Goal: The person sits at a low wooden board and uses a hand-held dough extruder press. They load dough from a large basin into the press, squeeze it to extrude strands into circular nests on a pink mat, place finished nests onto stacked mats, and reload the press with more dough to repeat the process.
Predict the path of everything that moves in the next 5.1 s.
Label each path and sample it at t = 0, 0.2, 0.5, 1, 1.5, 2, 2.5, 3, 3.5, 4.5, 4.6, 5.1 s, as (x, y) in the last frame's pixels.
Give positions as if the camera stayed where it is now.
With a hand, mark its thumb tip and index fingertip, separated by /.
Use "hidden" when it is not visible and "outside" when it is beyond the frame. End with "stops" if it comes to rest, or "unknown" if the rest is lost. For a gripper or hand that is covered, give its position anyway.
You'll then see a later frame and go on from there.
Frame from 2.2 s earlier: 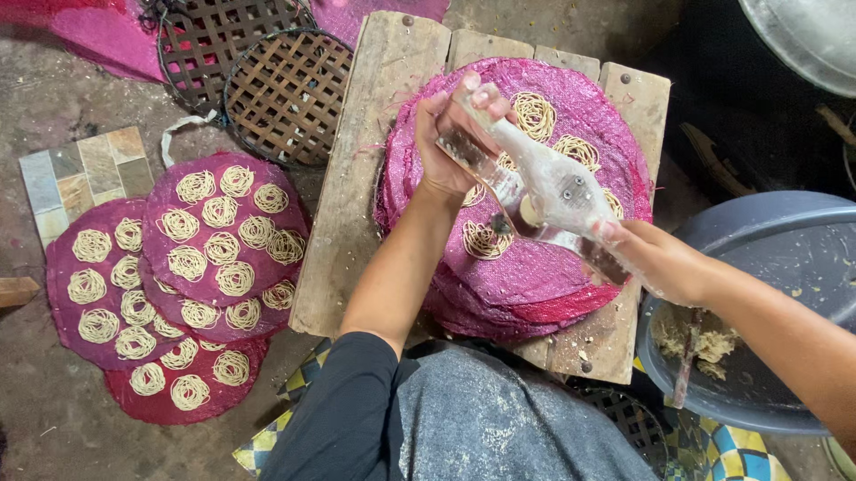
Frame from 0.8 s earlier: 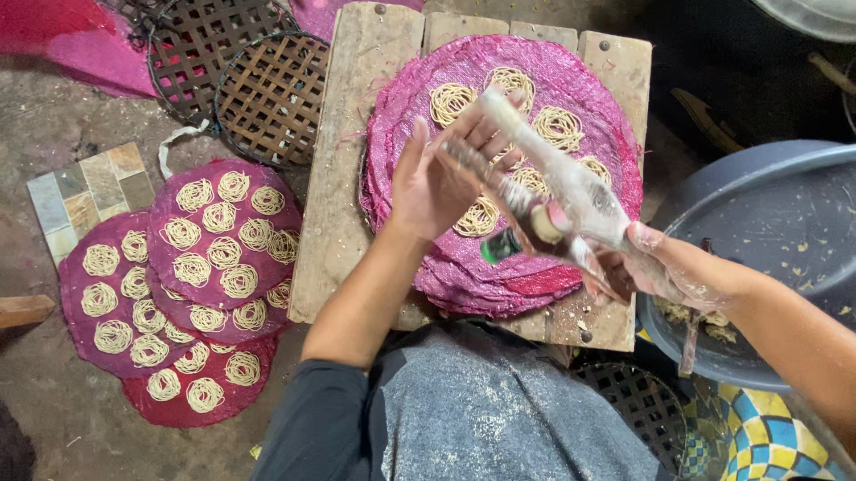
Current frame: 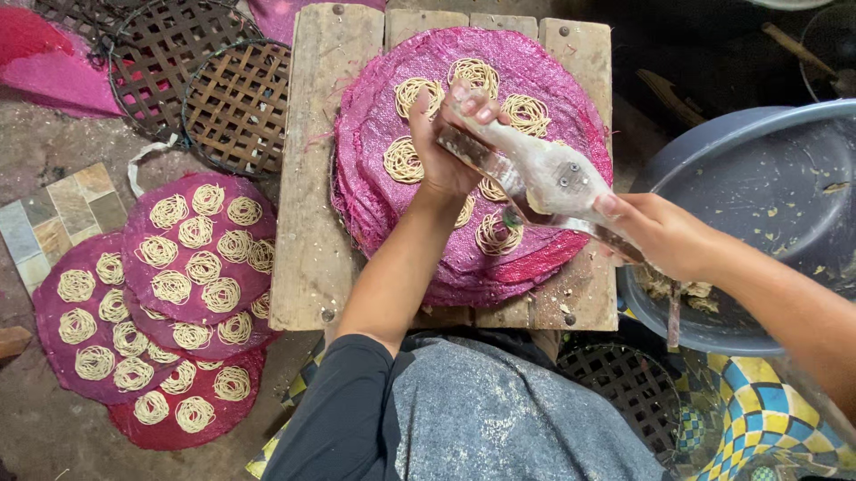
wooden dough extruder press: (551, 180) (542, 192) (561, 167) (586, 160) (677, 198) (596, 194) (568, 197) (675, 188) (609, 91) (337, 131) (326, 139) (480, 285)
left hand: (419, 90)/(459, 101) (413, 97)/(451, 108) (437, 86)/(472, 94) (488, 179)/(493, 150) (364, 227)/(331, 194) (356, 217)/(334, 184) (375, 201)/(356, 174) (368, 170)/(361, 160) (380, 179)/(356, 135) (376, 183)/(377, 178) (370, 183)/(370, 177) (437, 260)/(429, 209)
right hand: (596, 197)/(597, 243) (590, 205)/(590, 254) (606, 189)/(597, 202) (623, 196)/(608, 189) (697, 271)/(643, 218) (632, 262)/(563, 231) (596, 274)/(554, 226) (615, 246)/(617, 225) (563, 177)/(587, 135) (586, 187)/(600, 173) (579, 180)/(593, 163) (515, 344)/(493, 278)

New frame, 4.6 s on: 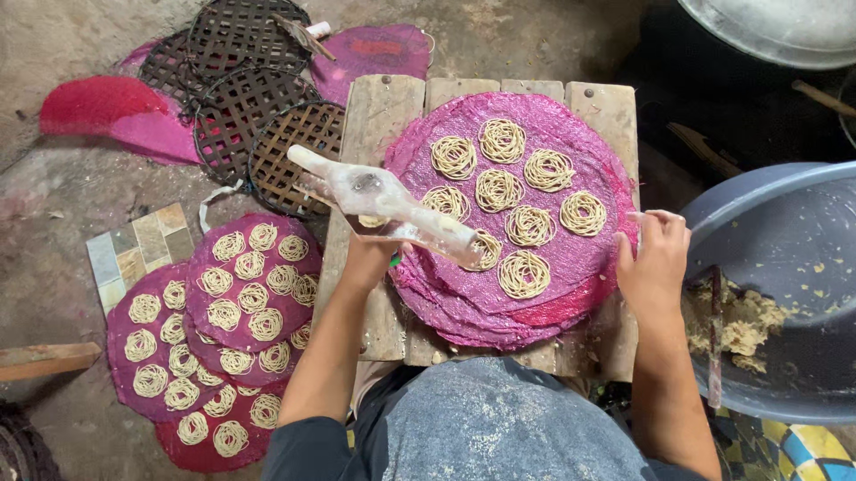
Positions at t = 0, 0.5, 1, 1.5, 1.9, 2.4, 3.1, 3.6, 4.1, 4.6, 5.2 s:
wooden dough extruder press: (368, 195) (501, 340) (762, 361) (756, 339) stops
pink mat with dough nests: (511, 207) (511, 207) (511, 207) (511, 207) (499, 217) (484, 225) (461, 221) (387, 234) stops
round red mesh mat: (559, 309) (559, 309) (559, 309) (559, 309) (571, 307) (573, 305) (675, 133) (641, 125) (418, 191) (462, 72) (520, 194)
stack of pink mesh mats: (479, 334) (479, 334) (479, 334) (479, 334) (474, 337) (470, 345) outside (555, 123) (402, 178) (143, 169) (251, 145)
left hand: (405, 232)/(406, 225) (464, 310)/(457, 261) (410, 269)/(391, 233) (419, 227)/(402, 203) (399, 229)/(389, 218) (384, 230)/(373, 221) (378, 243)/(364, 226) (401, 245)/(425, 207) (329, 293)/(336, 270) (159, 278)/(162, 269) (234, 178)/(238, 169)
right hand: (610, 235)/(624, 218) (541, 401)/(520, 330) (701, 392)/(769, 392) (640, 226)/(648, 199) (599, 199)/(614, 186) (591, 208)/(585, 191) (797, 140)/(818, 113) (759, 169)/(761, 142) (542, 136)/(551, 136) (583, 93)/(583, 101) (625, 191)/(620, 192)

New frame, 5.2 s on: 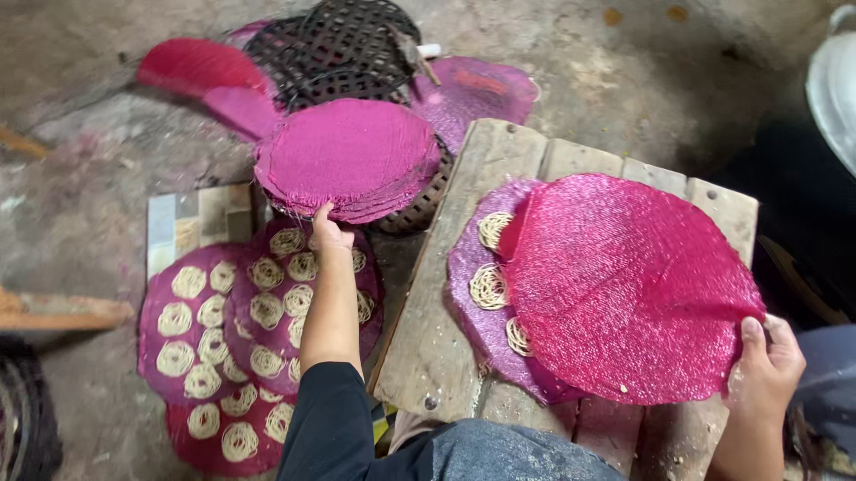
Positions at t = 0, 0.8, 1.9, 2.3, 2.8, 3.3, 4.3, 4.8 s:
wooden dough extruder press: outside outside outside outside outside outside (612, 345) (618, 333)
round red mesh mat: (629, 287) (689, 269) (549, 308) (588, 332) (602, 326) stops
stack of pink mesh mats: (348, 158) (385, 166) stops
left hand: (327, 188)/(331, 178) (530, 195)/(533, 181) (472, 290)/(457, 263) (496, 308)/(478, 267) (507, 291)/(506, 267) (612, 309)/(619, 278) (464, 232)/(504, 249) (469, 226)/(505, 241)
right hand: (752, 319)/(744, 317) (811, 262)/(803, 250) (659, 312)/(667, 310) (728, 380)/(747, 369) outside outside (627, 334)/(629, 349) (632, 320)/(629, 304)

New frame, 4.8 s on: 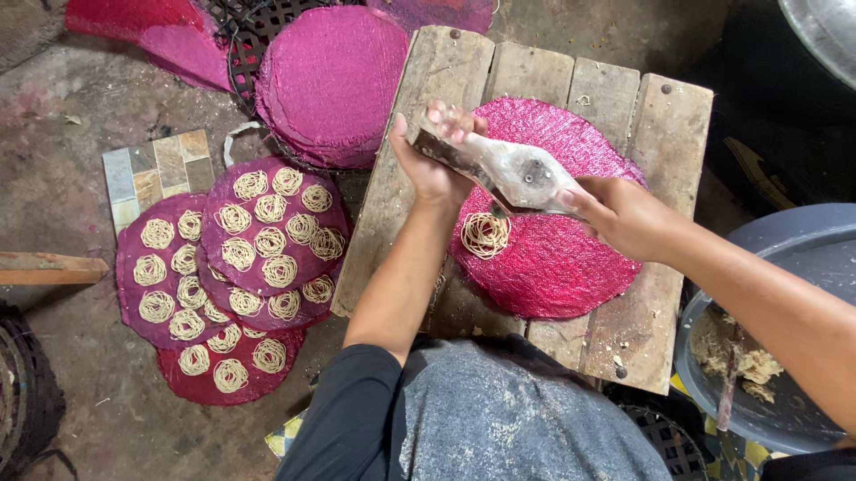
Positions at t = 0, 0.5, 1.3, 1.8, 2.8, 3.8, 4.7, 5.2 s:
wooden dough extruder press: (519, 176) (520, 171) (484, 140) (491, 136) (562, 97) (746, 213) (616, 245) (777, 361)
left hand: (397, 113)/(435, 126) (470, 200)/(461, 178) (362, 72)/(397, 98) (368, 73)/(401, 93) (443, 161)/(456, 141) (468, 151)/(469, 149) (510, 213)/(517, 185) (855, 226)/(828, 250)
right hand: (565, 196)/(570, 189) (561, 191)/(566, 176) (525, 153)/(529, 162) (527, 142)/(532, 155) (592, 127)/(566, 136) (749, 279)/(681, 250) (618, 276)/(598, 321) (798, 407)/(716, 406)

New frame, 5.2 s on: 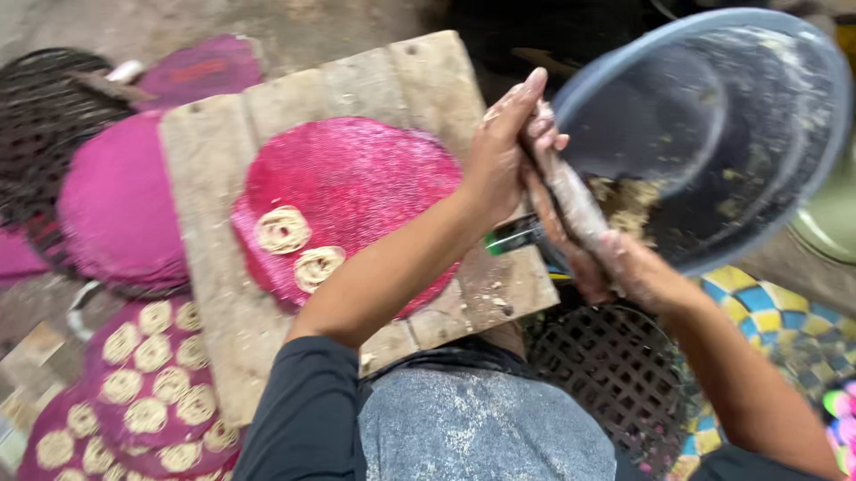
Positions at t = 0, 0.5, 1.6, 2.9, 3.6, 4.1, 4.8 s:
wooden dough extruder press: (564, 214) (649, 173) (428, 321) (304, 270) (387, 244) (511, 166) (553, 133)
flat wooden stick: (594, 226) (594, 226) (594, 226) (594, 226) (604, 212) (643, 225) (478, 265)
lump of beige dough: (622, 203) (622, 203) (622, 203) (622, 203) (622, 203) (622, 203) (601, 221)
left hand: (532, 82)/(538, 109) (634, 77)/(632, 101) (429, 321)/(466, 285) (328, 287)/(334, 282) (401, 274)/(406, 276) (518, 204)/(517, 195) (566, 165)/(568, 149)
right hand: (613, 235)/(579, 269) (677, 203)/(656, 211) (499, 309)/(500, 279) (440, 294)/(438, 284) (607, 254)/(631, 230) (652, 273)/(652, 239) (650, 211)/(650, 198)

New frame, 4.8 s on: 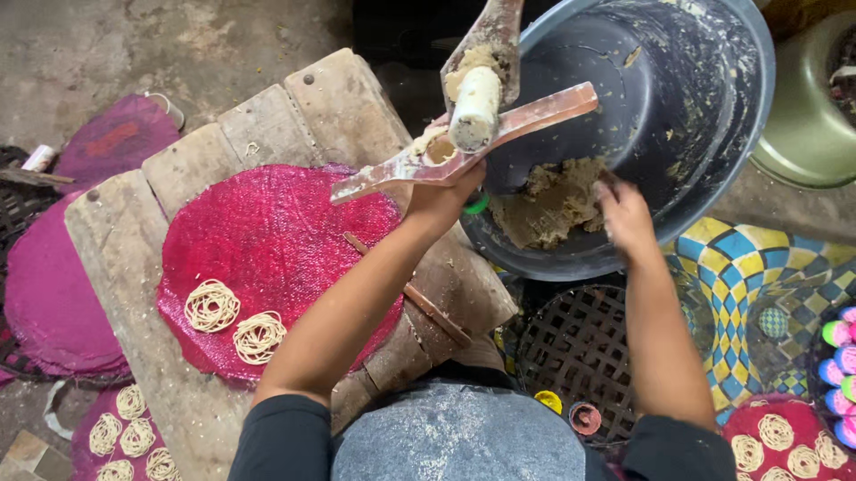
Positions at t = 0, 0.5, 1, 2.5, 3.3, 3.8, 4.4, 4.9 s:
wooden dough extruder press: (461, 134) (498, 123) (494, 119) (484, 127) (485, 126) (367, 109) (384, 170) (367, 221)
flat wooden stick: (412, 294) (412, 294) (412, 294) (412, 294) (412, 294) (412, 294) (548, 182) (522, 217)
lump of beige dough: (548, 204) (546, 204) (546, 202) (529, 217) (535, 198) stops
left hand: (483, 166)/(482, 146) (512, 153)/(486, 104) (507, 152)/(480, 103) (498, 158)/(483, 119) (496, 154)/(481, 119) (398, 155)/(395, 147) (400, 205)/(395, 200) (387, 254)/(384, 254)
right hand: (592, 187)/(593, 171) (568, 176)/(575, 171) (618, 144)/(603, 146) (567, 200)/(545, 192) (503, 159)/(508, 134) (454, 264)/(468, 242) (581, 214)/(577, 202) (536, 251)/(536, 243)

